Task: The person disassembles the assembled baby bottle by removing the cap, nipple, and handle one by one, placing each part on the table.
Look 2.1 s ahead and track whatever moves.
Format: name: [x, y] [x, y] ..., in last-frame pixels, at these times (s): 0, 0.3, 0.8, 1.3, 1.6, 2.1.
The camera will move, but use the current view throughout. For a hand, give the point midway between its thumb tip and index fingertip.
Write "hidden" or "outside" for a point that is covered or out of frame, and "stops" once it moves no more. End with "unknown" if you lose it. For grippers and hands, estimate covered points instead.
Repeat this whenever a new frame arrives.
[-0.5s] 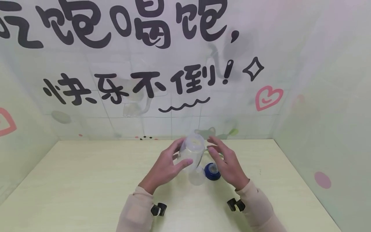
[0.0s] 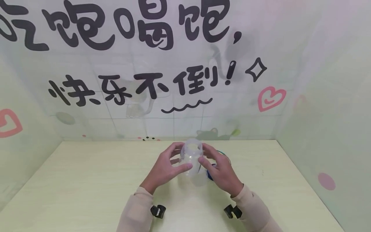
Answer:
clear baby bottle body: [191, 157] [187, 162] [183, 167] [181, 169] stops
left hand: [185, 154] [180, 158] [176, 163] [174, 165] stops
right hand: [193, 151] [188, 155] [183, 161] [180, 163] stops

